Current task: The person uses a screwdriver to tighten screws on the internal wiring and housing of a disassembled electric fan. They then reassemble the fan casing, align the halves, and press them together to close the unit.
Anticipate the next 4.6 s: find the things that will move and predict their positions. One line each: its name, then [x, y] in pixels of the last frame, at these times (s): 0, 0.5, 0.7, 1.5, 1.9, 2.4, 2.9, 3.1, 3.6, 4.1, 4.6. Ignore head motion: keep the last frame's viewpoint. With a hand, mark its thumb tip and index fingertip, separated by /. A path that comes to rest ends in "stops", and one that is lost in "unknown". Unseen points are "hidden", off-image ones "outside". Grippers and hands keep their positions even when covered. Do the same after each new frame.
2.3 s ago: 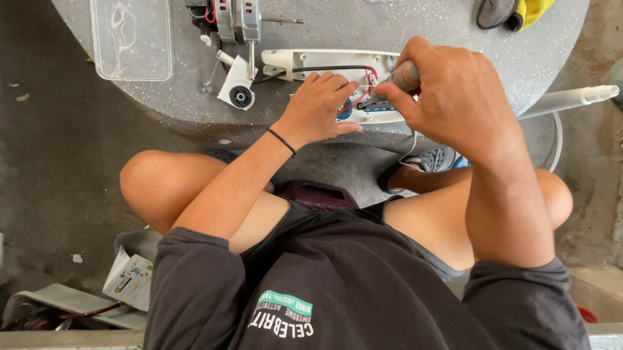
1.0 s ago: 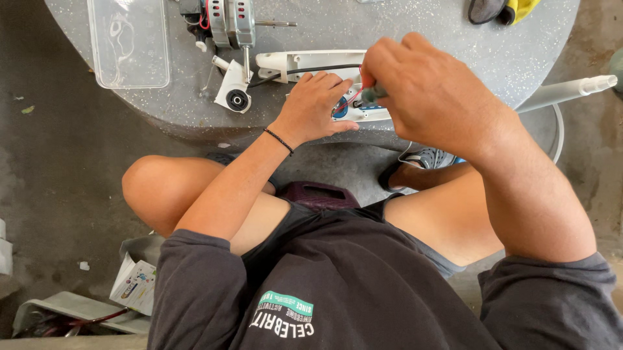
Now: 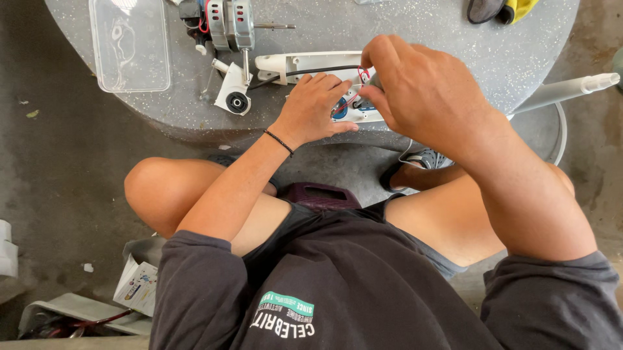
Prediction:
green and gray screwdriver: [372, 87] [372, 92] [379, 84] [384, 80] [410, 75] [515, 87] [542, 89] [569, 77] [526, 90] [504, 85] [491, 81]
small metal screw: hidden hidden hidden hidden [359, 106] [406, 97] [443, 91] [432, 80] [407, 56] [385, 35] [385, 35]
left hand: [354, 133]/[350, 85] [354, 133]/[349, 85] [354, 133]/[351, 83] [353, 134]/[348, 83] [354, 137]/[349, 83] [371, 116]/[367, 80] [427, 102]/[426, 92] [397, 48]/[395, 42] [363, 45]/[362, 38] [391, 94]/[386, 91] [386, 113]/[389, 106]
right hand: [362, 92]/[377, 64] [377, 96]/[371, 71] [364, 86]/[382, 54] [381, 82]/[392, 60] [414, 69]/[433, 46] [562, 86]/[582, 80] [596, 84]/outside [622, 80]/outside [569, 83]/[592, 83] [546, 72]/[567, 57] [508, 69]/[541, 45]

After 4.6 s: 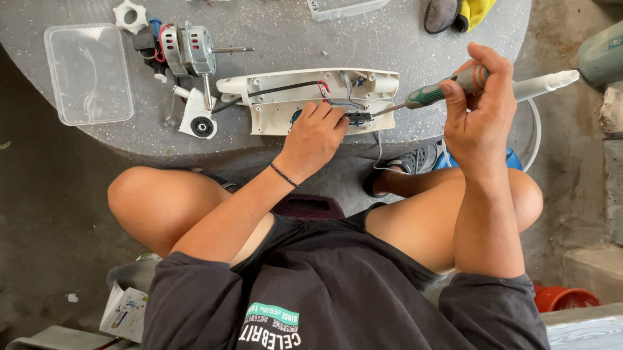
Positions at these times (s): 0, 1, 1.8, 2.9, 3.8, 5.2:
green and gray screwdriver: [431, 94] [425, 95] [423, 94] [412, 88] [403, 99] [404, 96]
right hand: [446, 81]/[474, 57] [428, 84]/[459, 59] [426, 86]/[456, 57] [393, 96]/[414, 56] [397, 95]/[430, 57] [399, 89]/[422, 57]

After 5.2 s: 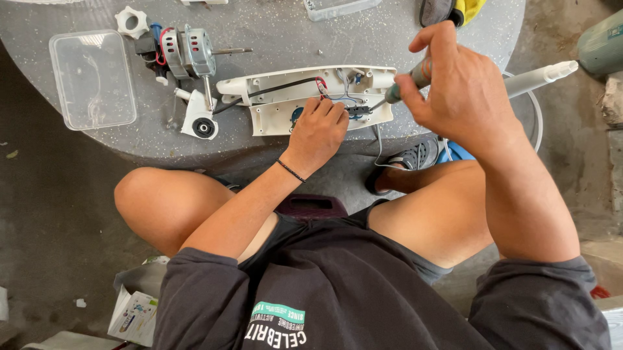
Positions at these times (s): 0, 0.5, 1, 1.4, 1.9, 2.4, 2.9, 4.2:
green and gray screwdriver: [401, 87] [404, 85] [404, 89] [406, 83] [433, 68] [446, 63] [449, 54] [415, 59]
black push-button switch assembly: [356, 112] [356, 112] [356, 112] [356, 112] [356, 112] [356, 112] [356, 112] [344, 98]
small metal screw: hidden hidden hidden [371, 111] [365, 99] [350, 92] hidden [304, 34]
left hand: [338, 120]/[341, 115] [338, 120]/[341, 114] [338, 120]/[341, 115] [339, 121]/[342, 115] [345, 122]/[343, 115] [351, 99]/[347, 93] [300, 46]/[298, 40] [320, 116]/[313, 113]
right hand: [396, 80]/[417, 48] [410, 86]/[421, 57] [405, 87]/[418, 48] [410, 81]/[428, 52] [451, 65]/[474, 37] [487, 62]/[518, 38] [483, 54]/[496, 46] [363, 111]/[370, 94]

